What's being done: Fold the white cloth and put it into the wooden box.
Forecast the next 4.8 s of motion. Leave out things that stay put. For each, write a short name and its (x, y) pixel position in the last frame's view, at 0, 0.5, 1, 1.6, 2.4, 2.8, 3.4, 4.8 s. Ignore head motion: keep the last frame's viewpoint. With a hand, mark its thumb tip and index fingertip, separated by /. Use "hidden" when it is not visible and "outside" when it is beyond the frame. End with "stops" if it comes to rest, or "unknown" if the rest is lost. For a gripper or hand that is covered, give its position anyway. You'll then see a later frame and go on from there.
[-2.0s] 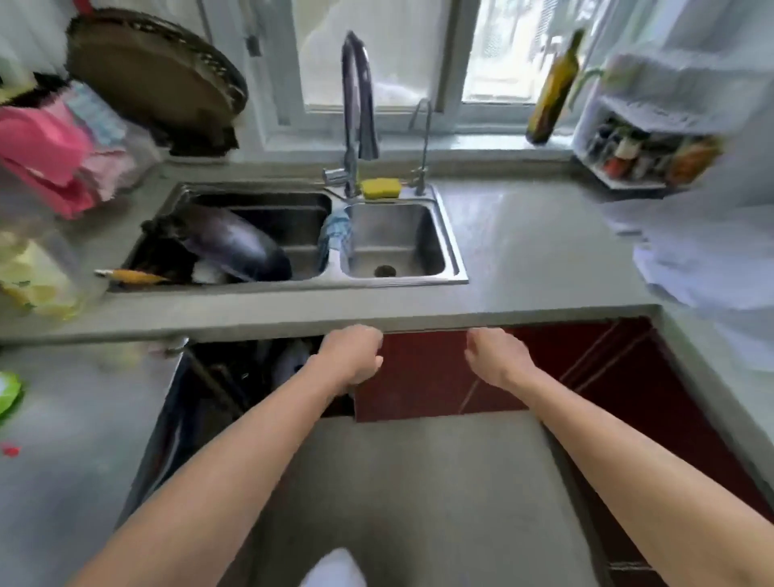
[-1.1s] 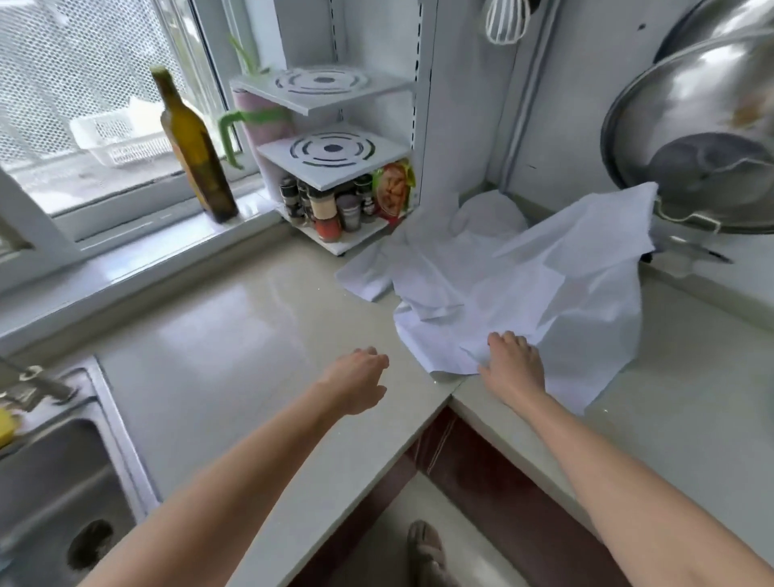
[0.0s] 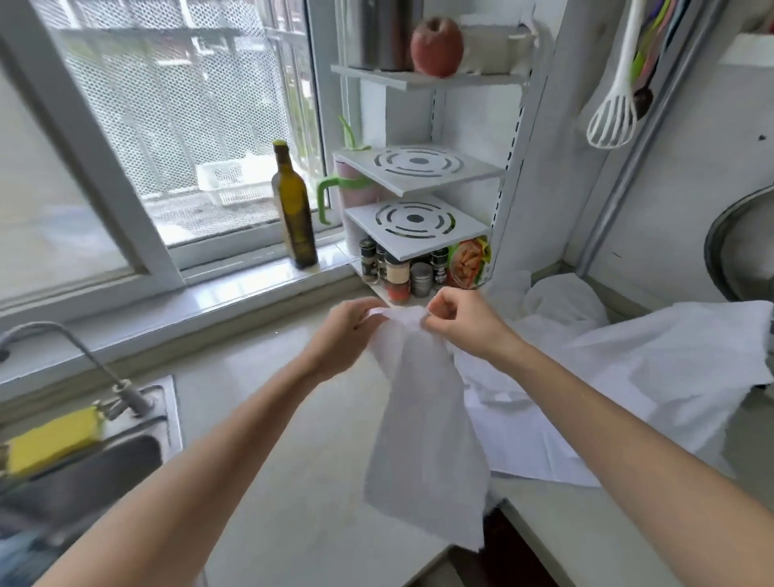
white cloth napkin: (426, 430) (175, 436) (274, 403) (254, 283) (301, 441) (335, 493) (329, 473) (330, 472)
left hand: (381, 311)/(389, 321) (141, 341)/(175, 336) (149, 404)/(149, 407) (159, 271)/(169, 268) (257, 538)/(249, 552) (260, 520)/(253, 535) (262, 438)/(257, 444) (247, 439)/(248, 440)
right hand: (421, 320)/(427, 318) (242, 390)/(248, 387) (241, 367)/(252, 351) (329, 233)/(313, 231) (384, 474)/(373, 470) (387, 463)/(386, 473) (351, 407)/(354, 411) (357, 404)/(352, 407)

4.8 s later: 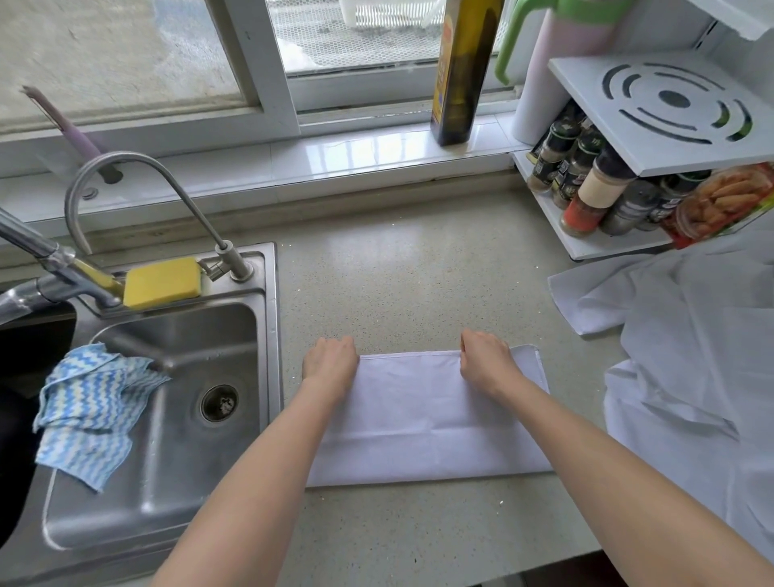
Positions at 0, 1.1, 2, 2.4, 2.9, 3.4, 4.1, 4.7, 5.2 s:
white cloth napkin: (426, 418) (432, 414) (432, 414) (436, 411) (489, 436) (411, 423) (401, 416) (392, 449) (385, 446)
left hand: (341, 347)/(341, 345) (362, 368)/(366, 344) (425, 417)/(398, 371) (437, 475)/(427, 363) (451, 485)/(491, 382) (328, 389)/(349, 417) (337, 416)/(340, 413) (327, 391)/(330, 391) (364, 448)/(345, 406)
right hand: (473, 349)/(465, 349) (419, 416)/(418, 378) (517, 414)/(542, 380) (522, 410)/(531, 416) (562, 420)/(559, 426) (399, 389)/(391, 394) (434, 369)/(439, 354) (445, 429)/(452, 416) (393, 464)/(390, 417)

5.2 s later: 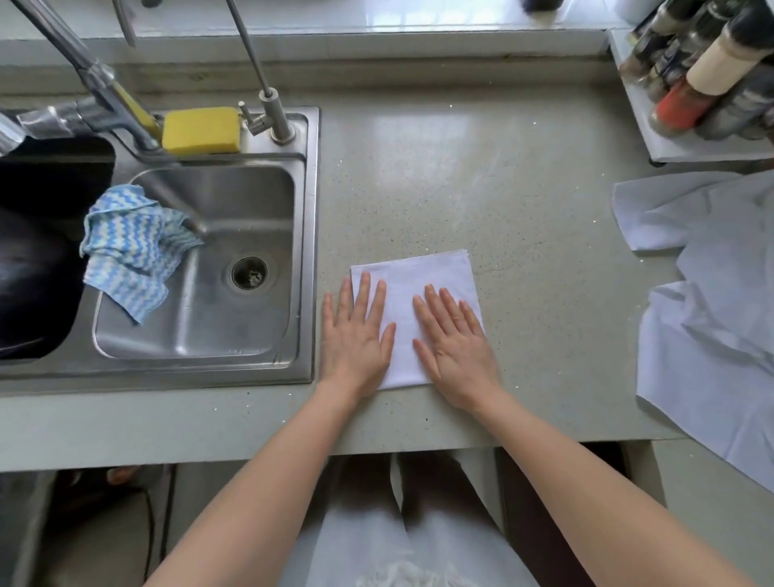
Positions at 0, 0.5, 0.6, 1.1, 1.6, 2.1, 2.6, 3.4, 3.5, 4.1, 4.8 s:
white cloth napkin: (411, 317) (411, 317) (411, 317) (417, 295) (416, 289) (419, 286) (417, 282) (417, 282) (417, 282) (418, 293) outside
left hand: (391, 321)/(378, 279) (398, 321)/(377, 274) (405, 324)/(383, 271) (397, 327)/(385, 341) (356, 266)/(355, 284) (350, 272)/(352, 276) (350, 272)/(354, 276) (396, 295)/(381, 251) (386, 291)/(383, 252) (364, 290)/(361, 298) outside
right hand: (417, 338)/(420, 297) (444, 372)/(428, 321) (463, 363)/(429, 318) (448, 309)/(471, 325) (465, 262)/(466, 277) (467, 256)/(463, 272) (422, 281)/(424, 240) (444, 290)/(450, 248) (460, 290)/(462, 248) (445, 267)/(454, 270) outside

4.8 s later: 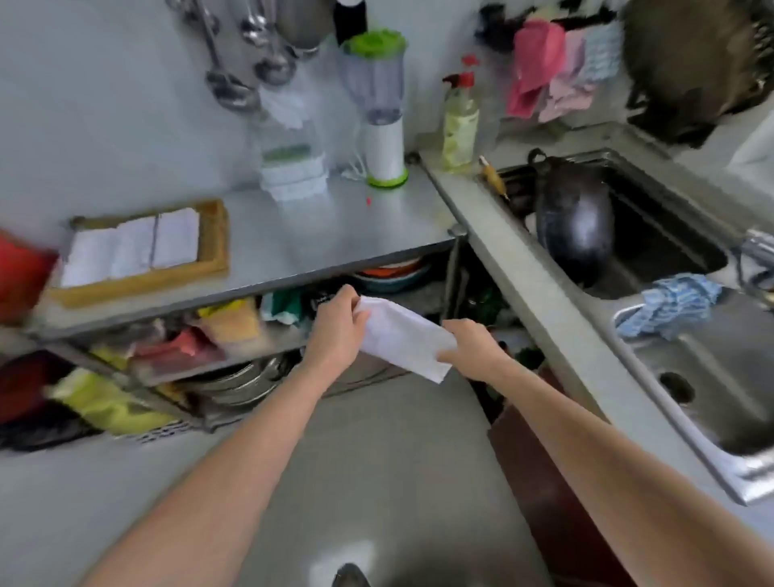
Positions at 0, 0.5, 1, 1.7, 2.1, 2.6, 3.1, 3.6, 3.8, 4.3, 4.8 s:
white cloth napkin: (402, 338) (127, 286) (32, 228) (53, 233) (63, 238) (65, 228) hidden hidden hidden hidden hidden
left hand: (361, 308)/(353, 314) (92, 280)/(99, 279) (9, 223)/(12, 219) (93, 224)/(104, 220) (96, 249)/(114, 226) (189, 254)/(201, 254) (455, 449)/(478, 443) outside outside outside unknown
right hand: (440, 352)/(442, 345) (193, 287)/(195, 289) (102, 246)/(94, 246) (102, 267)/(92, 265) (103, 263)/(104, 264) (232, 297)/(228, 303) outside outside outside outside unknown

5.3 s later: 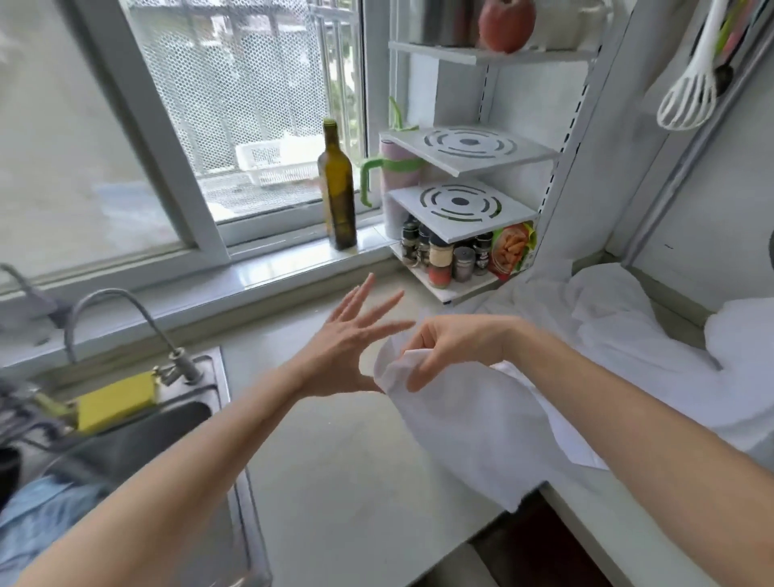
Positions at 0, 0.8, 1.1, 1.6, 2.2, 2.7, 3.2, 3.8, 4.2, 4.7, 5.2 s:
white cloth napkin: (478, 424) (342, 332) (335, 367) (382, 474) (384, 456) (376, 461) (374, 458) (372, 459) (375, 458) (376, 447) (376, 447)
left hand: (397, 385)/(415, 322) (288, 318)/(287, 326) (301, 408)/(303, 422) (352, 533)/(331, 541) (321, 419)/(321, 429) (315, 420)/(312, 423) (302, 424)/(306, 421) (301, 424)/(306, 419) (380, 474)/(360, 417) (383, 501)/(359, 418) (383, 500)/(357, 419)
right hand: (406, 386)/(410, 386) (427, 273)/(419, 279) (436, 379)/(428, 389) (477, 466)/(465, 469) (416, 396)/(415, 401) (402, 392)/(399, 393) (407, 388)/(396, 386) (407, 389)/(397, 387) (408, 392)/(398, 388) (380, 459)/(378, 424) (399, 446)/(401, 409)

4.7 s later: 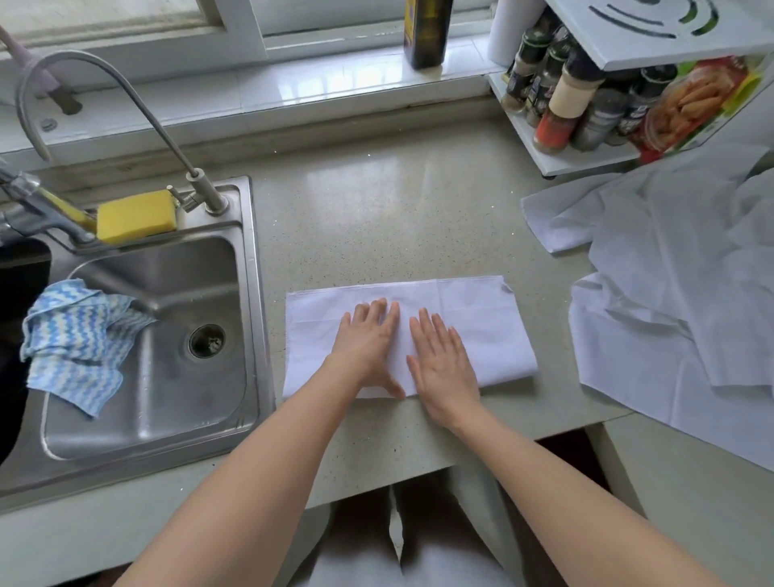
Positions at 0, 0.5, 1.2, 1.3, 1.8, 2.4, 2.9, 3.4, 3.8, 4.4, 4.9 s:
white cloth napkin: (406, 338) (406, 338) (406, 338) (406, 338) (406, 338) (406, 332) (450, 308) (395, 327) (393, 328) (395, 333) (393, 335)
left hand: (403, 393)/(394, 300) (404, 392)/(392, 301) (372, 365)/(351, 321) (376, 373)/(370, 302) (413, 374)/(379, 280) (419, 378)/(391, 282) (467, 363)/(432, 270) (311, 283)/(344, 307) (351, 286)/(350, 300) (332, 286)/(334, 285) (324, 292)/(331, 290)
right hand: (409, 351)/(415, 312) (435, 343)/(447, 303) (433, 342)/(439, 308) (443, 327)/(448, 299) (492, 281)/(502, 263) (494, 281)/(497, 293) (535, 253)/(556, 263) (381, 290)/(382, 300) (354, 328)/(359, 335) (396, 276)/(384, 268) (395, 296)/(389, 270)

